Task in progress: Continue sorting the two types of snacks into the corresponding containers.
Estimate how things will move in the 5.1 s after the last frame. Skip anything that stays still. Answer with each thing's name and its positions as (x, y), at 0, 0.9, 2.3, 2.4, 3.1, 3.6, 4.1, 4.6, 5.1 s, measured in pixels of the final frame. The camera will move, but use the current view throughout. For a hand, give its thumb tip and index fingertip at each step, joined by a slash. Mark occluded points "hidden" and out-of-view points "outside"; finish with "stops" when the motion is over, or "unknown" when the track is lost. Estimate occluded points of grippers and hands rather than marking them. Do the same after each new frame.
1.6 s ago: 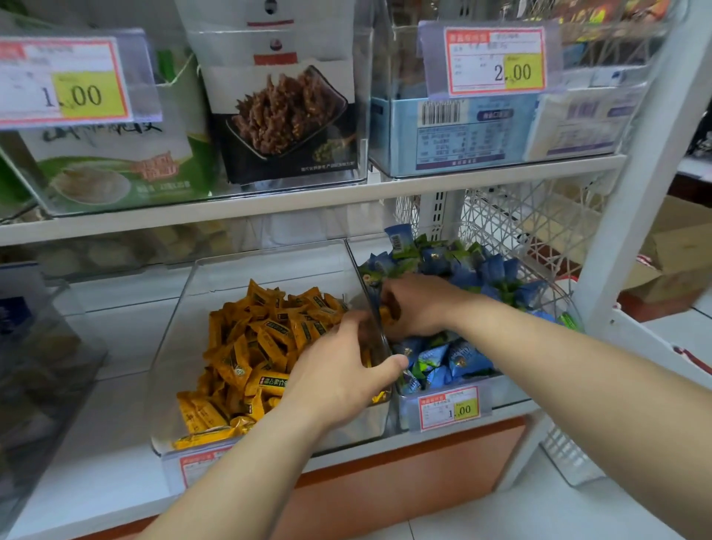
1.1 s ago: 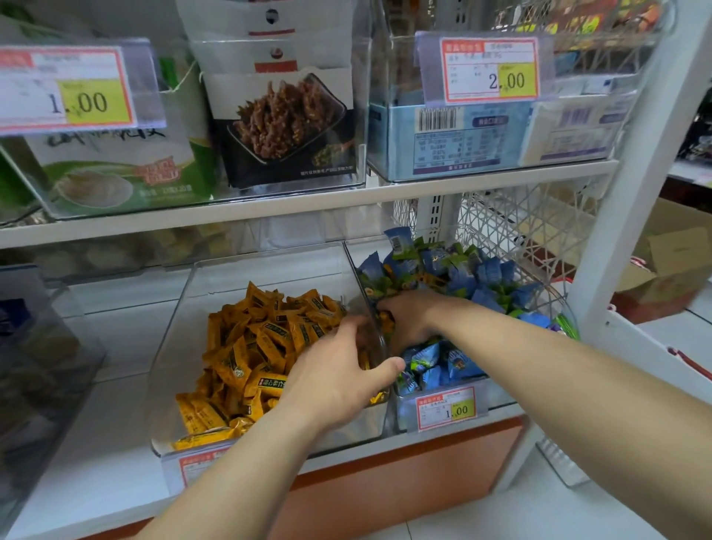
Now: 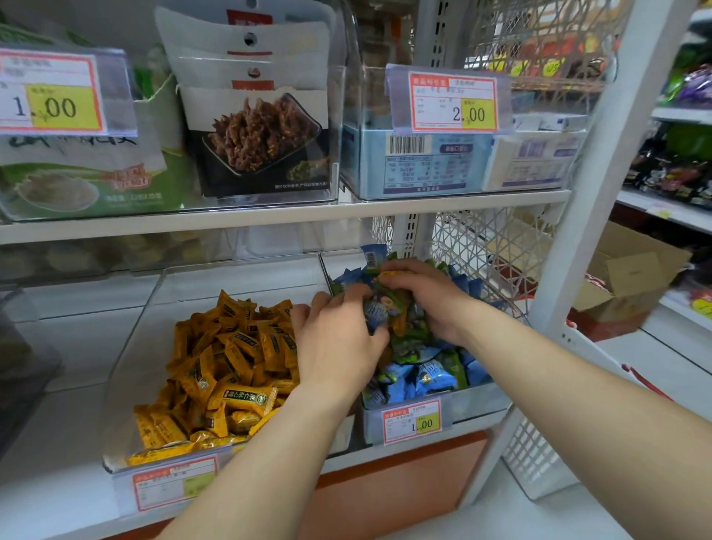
handful of orange snack packets: (389, 306) (387, 281) hidden hidden hidden hidden hidden hidden hidden
small bunch of orange snack packets: hidden hidden hidden hidden hidden hidden (397, 325) (394, 301) (367, 298)
blue and green snack packet: hidden hidden hidden hidden hidden hidden (416, 280) (455, 288) hidden
left hand: (387, 320)/(367, 288) (394, 299)/(379, 259) (279, 335)/(257, 300) (308, 323)/(294, 299) (422, 334)/(407, 329) (423, 339)/(406, 324) (419, 318)/(411, 303) (406, 307)/(403, 293) (385, 299)/(384, 292)
right hand: (378, 279)/(377, 269) (399, 265)/(371, 278) (432, 309)/(424, 298) (456, 322)/(455, 298) (433, 365)/(439, 331) (438, 366)/(436, 328) (434, 306)/(442, 252) (464, 290)/(466, 275) (387, 312)/(398, 295)

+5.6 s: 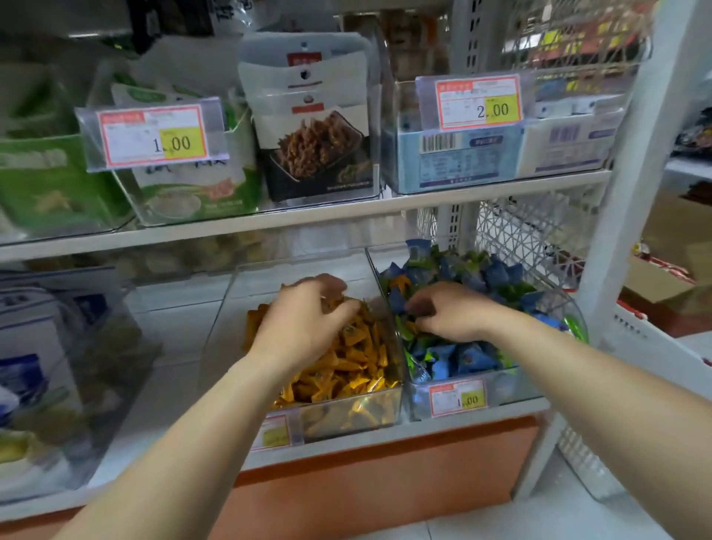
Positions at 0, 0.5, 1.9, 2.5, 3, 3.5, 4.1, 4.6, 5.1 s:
orange snack packet: (400, 285) (426, 285) hidden hidden hidden hidden hidden hidden hidden
small bunch of orange snack packets: hidden hidden hidden (424, 276) (421, 289) (401, 280) hidden hidden hidden
small bunch of orange snack packets: hidden hidden hidden hidden hidden hidden (398, 290) (402, 296) (422, 257)
left hand: (359, 300)/(347, 282) (419, 295)/(404, 262) (409, 327)/(390, 300) (409, 326)/(388, 307) (416, 296)/(405, 277) (392, 280)/(389, 280) (351, 309)/(337, 303) (412, 341)/(388, 314) (404, 310)/(377, 281)
right hand: (415, 322)/(405, 315) (434, 281)/(434, 272) (433, 303)/(426, 289) (435, 267)/(437, 266) (428, 271)/(426, 275) (412, 278)/(417, 272) (408, 287)/(391, 275) (399, 305)/(391, 297) (424, 251)/(433, 242)

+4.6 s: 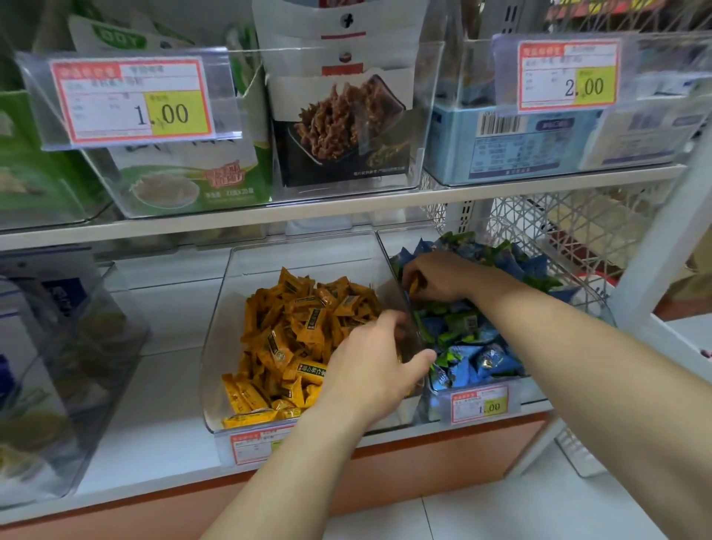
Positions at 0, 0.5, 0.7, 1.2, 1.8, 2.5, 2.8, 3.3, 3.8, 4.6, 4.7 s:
small bunch of orange snack packets: (415, 286) (451, 253) (440, 298) hidden hidden hidden hidden hidden hidden hidden hidden
large handful of orange snack packets: hidden hidden hidden hidden (428, 277) (409, 278) (412, 282) (412, 280) (412, 277) (478, 293) (479, 286)
left hand: (435, 346)/(406, 312) (430, 314)/(398, 278) (465, 313)/(441, 246) (378, 312)/(345, 278) (436, 341)/(404, 298) (436, 339)/(403, 297) (437, 342)/(404, 298) (438, 341)/(407, 300) (441, 340)/(409, 304) (482, 305)/(445, 244) (486, 299)/(457, 250)
right hand: (411, 295)/(402, 286) (452, 246)/(463, 237) (456, 285)/(448, 281) (444, 272)/(433, 260) (432, 337)/(425, 308) (397, 296)/(404, 281) (397, 299)/(405, 279) (396, 303)/(398, 292) (400, 298)/(404, 287) (459, 245)/(444, 268) (465, 239)/(444, 263)

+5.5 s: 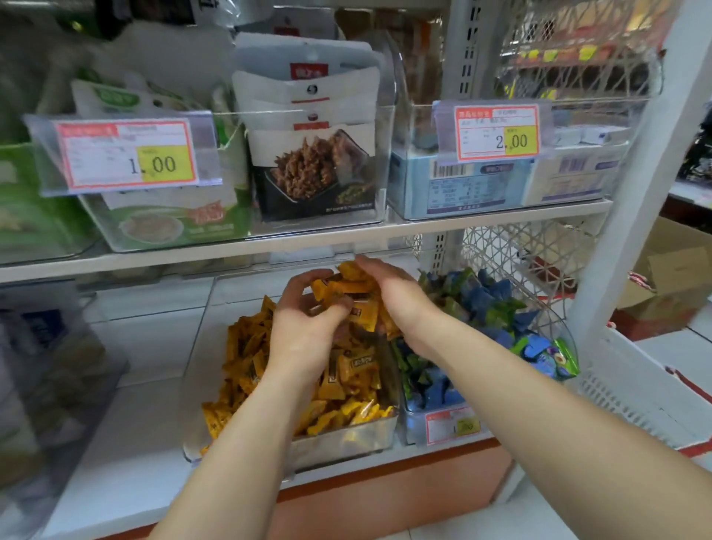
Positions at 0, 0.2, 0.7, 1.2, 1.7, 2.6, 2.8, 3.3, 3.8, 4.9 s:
large handful of orange snack packets: (350, 295) (311, 309) hidden hidden hidden hidden hidden hidden hidden hidden
handful of orange snack packets: hidden hidden (411, 314) (406, 310) (402, 314) (353, 306) (310, 300) hidden hidden hidden
left hand: (350, 299)/(333, 273) (293, 322)/(281, 285) (369, 340)/(359, 312) (409, 361)/(386, 325) (411, 360)/(386, 325) (385, 307)/(352, 279) (329, 304)/(310, 280) (392, 344)/(384, 320) (391, 340)/(384, 318) (437, 334)/(395, 258)
right hand: (358, 250)/(346, 269) (318, 256)/(310, 276) (419, 277)/(417, 278) (410, 333)/(399, 302) (409, 327)/(406, 311) (355, 264)/(331, 303) (340, 278)/(339, 294) (399, 331)/(392, 304) (391, 337)/(381, 316) (408, 264)/(400, 282)

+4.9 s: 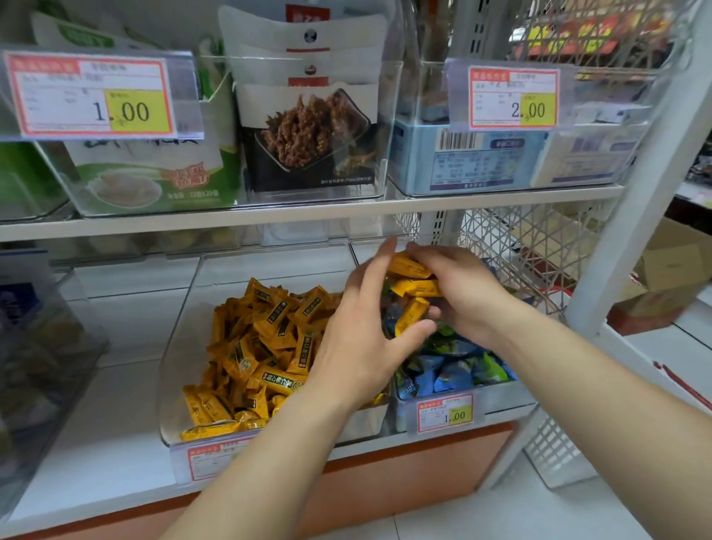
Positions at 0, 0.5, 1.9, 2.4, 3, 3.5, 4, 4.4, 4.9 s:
handful of orange snack packets: (412, 289) (332, 288) hidden hidden hidden hidden hidden hidden hidden
small bunch of orange snack packets: hidden hidden hidden hidden (411, 296) (411, 268) (351, 296) hidden hidden
left hand: (435, 319)/(394, 238) (337, 278)/(327, 266) (409, 354)/(377, 302) (408, 355)/(376, 301) (408, 354)/(374, 301) (401, 336)/(373, 298) (372, 295)/(366, 269) (325, 298)/(310, 256) (407, 355)/(380, 297)
right hand: (406, 247)/(397, 265) (333, 247)/(335, 256) (400, 279)/(399, 267) (385, 317)/(390, 291) (399, 310)/(395, 302) (411, 254)/(406, 247) (358, 281)/(365, 274) (389, 301)/(381, 281) (381, 320)/(372, 304)

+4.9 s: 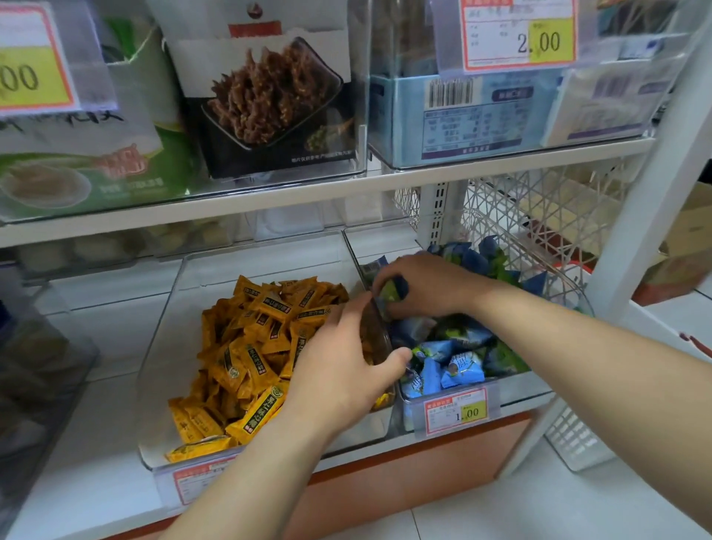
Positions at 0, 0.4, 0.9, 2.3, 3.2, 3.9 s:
small bunch of orange snack packets: hidden hidden hidden hidden (404, 264) (384, 299)
blue and green snack packet: (390, 288) (433, 247) hidden hidden hidden hidden
right hand: (381, 312)/(370, 295) (425, 258)/(422, 234) (426, 293)/(427, 287) (379, 329)/(359, 295) (391, 275)/(392, 263) (377, 326)/(380, 314)

